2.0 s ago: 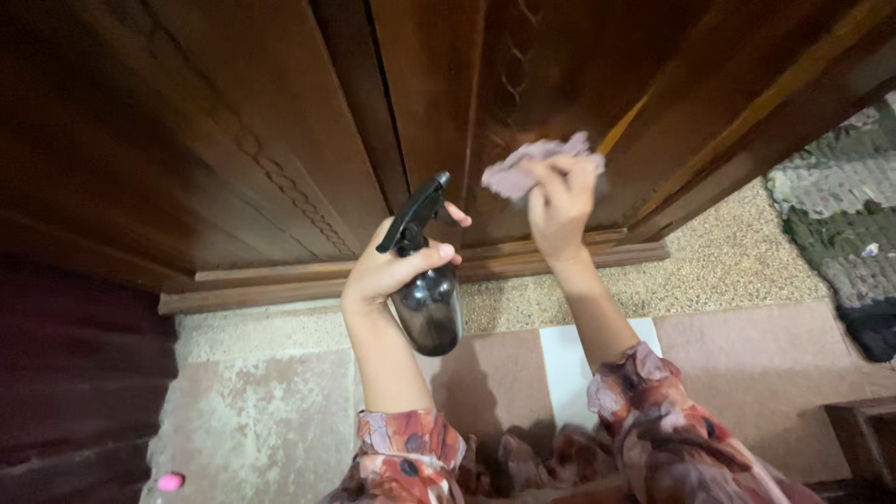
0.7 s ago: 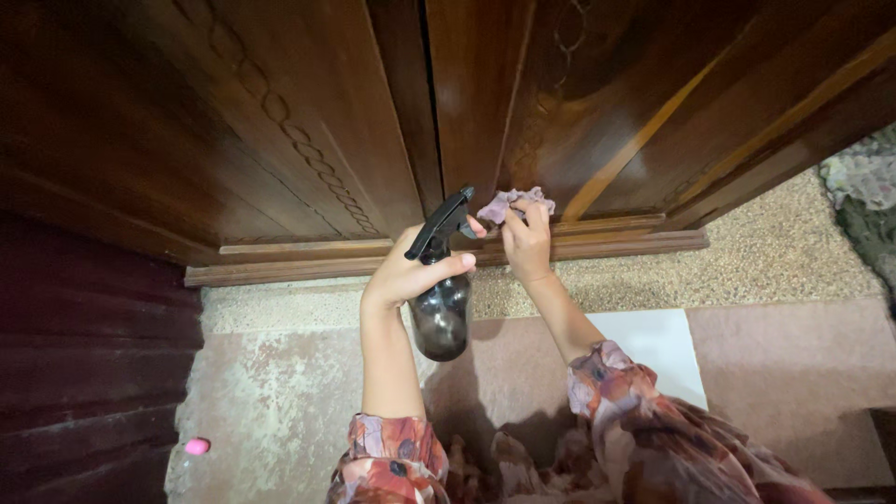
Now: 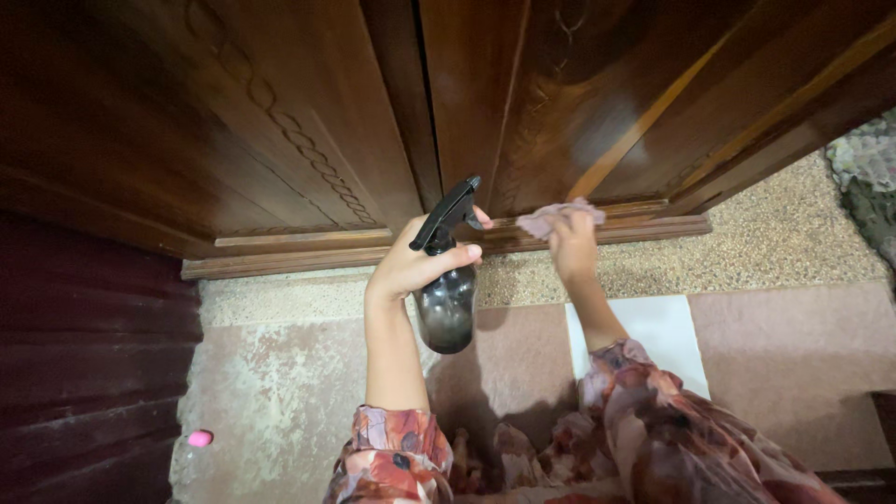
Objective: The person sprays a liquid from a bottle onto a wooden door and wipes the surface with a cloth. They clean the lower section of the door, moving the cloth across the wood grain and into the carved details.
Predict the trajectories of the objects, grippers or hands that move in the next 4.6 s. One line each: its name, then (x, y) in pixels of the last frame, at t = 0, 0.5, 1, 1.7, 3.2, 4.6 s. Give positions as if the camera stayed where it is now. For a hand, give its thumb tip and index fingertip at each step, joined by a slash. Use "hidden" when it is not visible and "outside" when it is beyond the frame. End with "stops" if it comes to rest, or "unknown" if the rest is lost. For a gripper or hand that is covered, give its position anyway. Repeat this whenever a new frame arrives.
black spray bottle: (445, 280) (446, 281) (433, 279) (420, 293) (413, 292) (406, 296)
light purple cloth: (559, 217) (525, 222) (501, 213) (502, 176) (493, 196) (481, 233)
left hand: (476, 253)/(482, 225) (477, 256)/(482, 226) (459, 251)/(464, 223) (452, 265)/(460, 243) (447, 268)/(449, 231) (443, 272)/(440, 240)
right hand: (549, 231)/(544, 221) (518, 234)/(514, 228) (505, 221)/(511, 208) (482, 201)/(473, 191) (472, 224)/(466, 216) (471, 256)/(464, 249)

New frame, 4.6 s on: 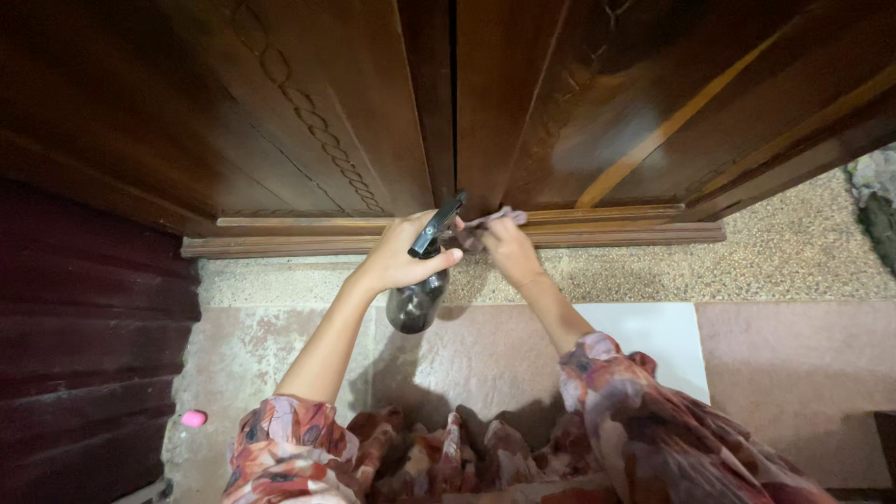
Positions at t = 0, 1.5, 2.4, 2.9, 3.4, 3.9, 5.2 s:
black spray bottle: (420, 277) (453, 277) (477, 275) (513, 276) (587, 260) (609, 250) (600, 243)
light purple cloth: (496, 220) (528, 221) (595, 218) (553, 215) (738, 180) (665, 177) (661, 160)
left hand: (459, 255)/(457, 223) (494, 258)/(493, 227) (517, 258)/(517, 227) (554, 263)/(553, 231) (635, 240)/(630, 212) (648, 225)/(643, 203) (643, 213)/(638, 191)
right hand: (485, 242)/(478, 235) (550, 227)/(550, 219) (603, 224)/(602, 214) (567, 224)/(574, 204) (731, 190)/(742, 186) (677, 175)/(677, 179) (657, 181)/(664, 163)

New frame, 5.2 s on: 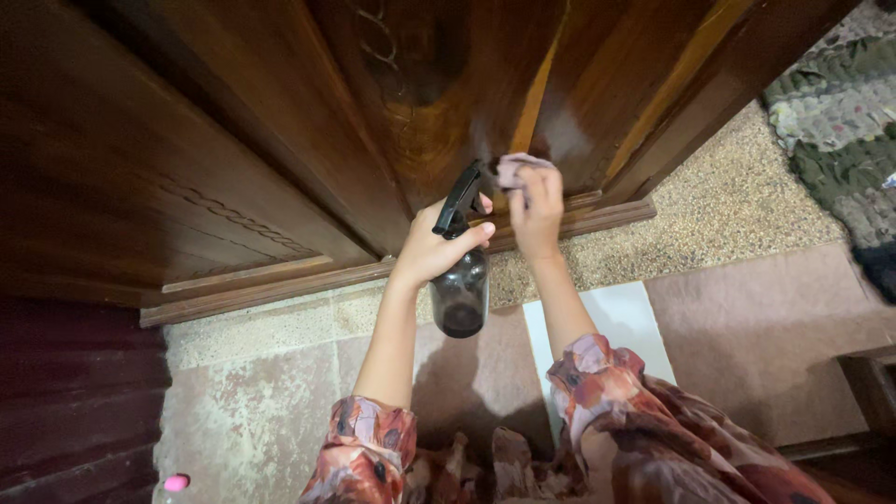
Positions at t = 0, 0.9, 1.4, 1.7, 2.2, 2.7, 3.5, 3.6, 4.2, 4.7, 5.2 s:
black spray bottle: (459, 265) (478, 263) (485, 266) (488, 269) (479, 270) (475, 283) (508, 279) (512, 278) (542, 284) (542, 290) (557, 286)
light purple cloth: (519, 168) (600, 161) (645, 126) (604, 190) (626, 141) (539, 215) (548, 230) (551, 227) (604, 218) (644, 211) (609, 220)
left hand: (490, 227)/(487, 206) (511, 231)/(508, 207) (517, 235)/(514, 210) (520, 239)/(517, 214) (508, 240)/(506, 217) (502, 255)/(500, 235) (536, 254)/(537, 237) (541, 251)/(543, 236) (572, 265)/(572, 245) (575, 273)/(573, 254) (591, 270)/(590, 247)
right hand: (524, 187)/(522, 171) (596, 171)/(607, 156) (625, 143)/(654, 122) (597, 194)/(613, 184) (615, 151)/(637, 132) (534, 228)/(534, 216) (557, 226)/(552, 220) (557, 230)/(552, 219) (593, 224)/(595, 223) (653, 206)/(654, 211) (610, 222)/(611, 220)

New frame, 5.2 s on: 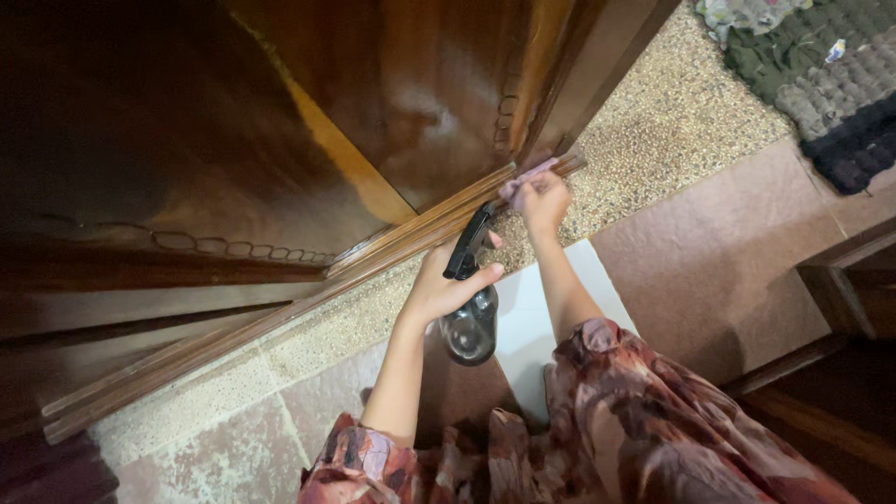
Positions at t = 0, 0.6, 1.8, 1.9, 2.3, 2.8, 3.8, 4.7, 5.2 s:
black spray bottle: (469, 297) (456, 302) (458, 309) (449, 309) (424, 300) (378, 320) (361, 333) (291, 376) (273, 379)
light purple cloth: (526, 181) (490, 201) (591, 162) (584, 168) (491, 213) (428, 233) (491, 203) (430, 234) (386, 252)
left hand: (500, 270)/(494, 242) (484, 275)/(478, 247) (487, 285)/(481, 257) (481, 280)/(475, 250) (451, 274)/(445, 246) (401, 292)/(395, 267) (384, 300)/(373, 273) (301, 338)/(292, 316) (282, 345)/(274, 323)
right hand: (528, 182)/(528, 180) (484, 214)/(486, 213) (593, 162)/(601, 160) (587, 168)/(595, 166) (489, 216)/(495, 215) (433, 233)/(430, 233) (489, 203)/(493, 203) (415, 243)/(426, 233) (386, 267)/(380, 257)

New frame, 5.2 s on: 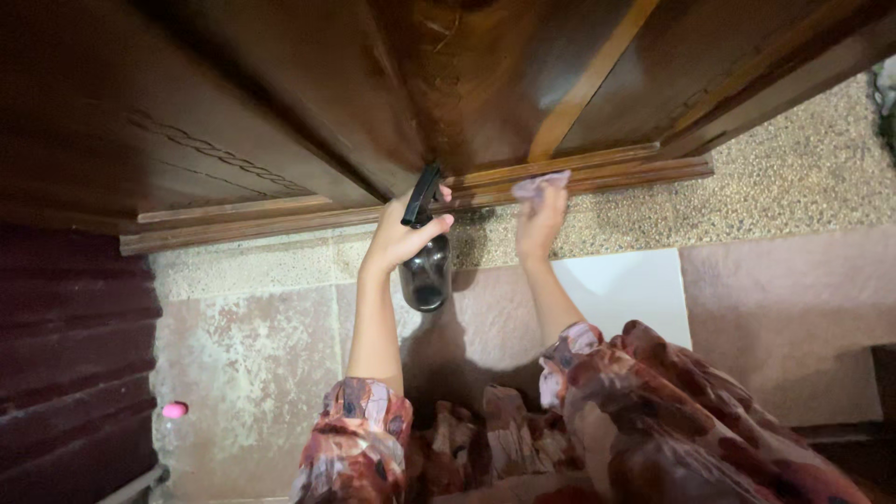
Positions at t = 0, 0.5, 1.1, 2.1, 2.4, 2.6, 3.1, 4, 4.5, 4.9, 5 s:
black spray bottle: (424, 249) (404, 252) (414, 243) (488, 240) (495, 240) (495, 240) (517, 239) (518, 238) (513, 240) (497, 237) (497, 238)
light purple cloth: (540, 183) (472, 197) (487, 199) (563, 189) (663, 181) (638, 179) (625, 177) (692, 156) (632, 159) (570, 171) (571, 169)
left hand: (448, 221)/(443, 199) (435, 228)/(436, 200) (446, 223)/(447, 194) (522, 224)/(524, 197) (528, 226)/(531, 198) (528, 225)/(531, 197) (550, 225)/(556, 194) (552, 227)/(558, 197) (548, 227)/(551, 195) (528, 225)/(533, 193) (529, 226)/(533, 195)
right hand: (530, 198)/(534, 185) (470, 217)/(469, 211) (476, 211)/(480, 201) (561, 200)/(560, 196) (661, 176)/(660, 169) (653, 168)/(659, 167) (619, 188)/(610, 183) (682, 151)/(694, 155) (616, 159)/(627, 158) (561, 170)/(564, 169) (555, 175)/(565, 172)

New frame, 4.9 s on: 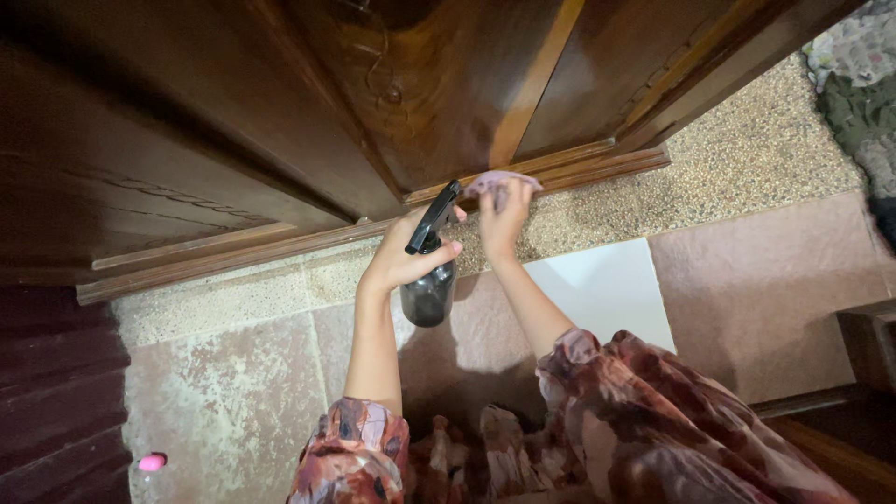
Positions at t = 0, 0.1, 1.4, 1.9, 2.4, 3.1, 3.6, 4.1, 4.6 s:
black spray bottle: (428, 266) (429, 267) (464, 272) (486, 266) (545, 255) (500, 246) (500, 240) (481, 240) (476, 261)
light purple cloth: (501, 185) (503, 181) (583, 164) (599, 155) (624, 170) (597, 147) (587, 140) (547, 151) (578, 143)
left hand: (457, 249)/(458, 217) (458, 251)/(459, 218) (497, 254)/(499, 221) (522, 250)/(521, 217) (589, 219)/(583, 214) (546, 222)/(543, 199) (540, 221)/(542, 189) (516, 220)/(521, 185) (513, 247)/(525, 207)
right hand: (493, 185)/(495, 183) (489, 189)/(498, 185) (588, 157)/(591, 165) (602, 150)/(607, 157) (637, 169)/(640, 173) (603, 142)/(612, 139) (574, 142)/(579, 142) (530, 164)/(532, 152) (616, 135)/(578, 120)

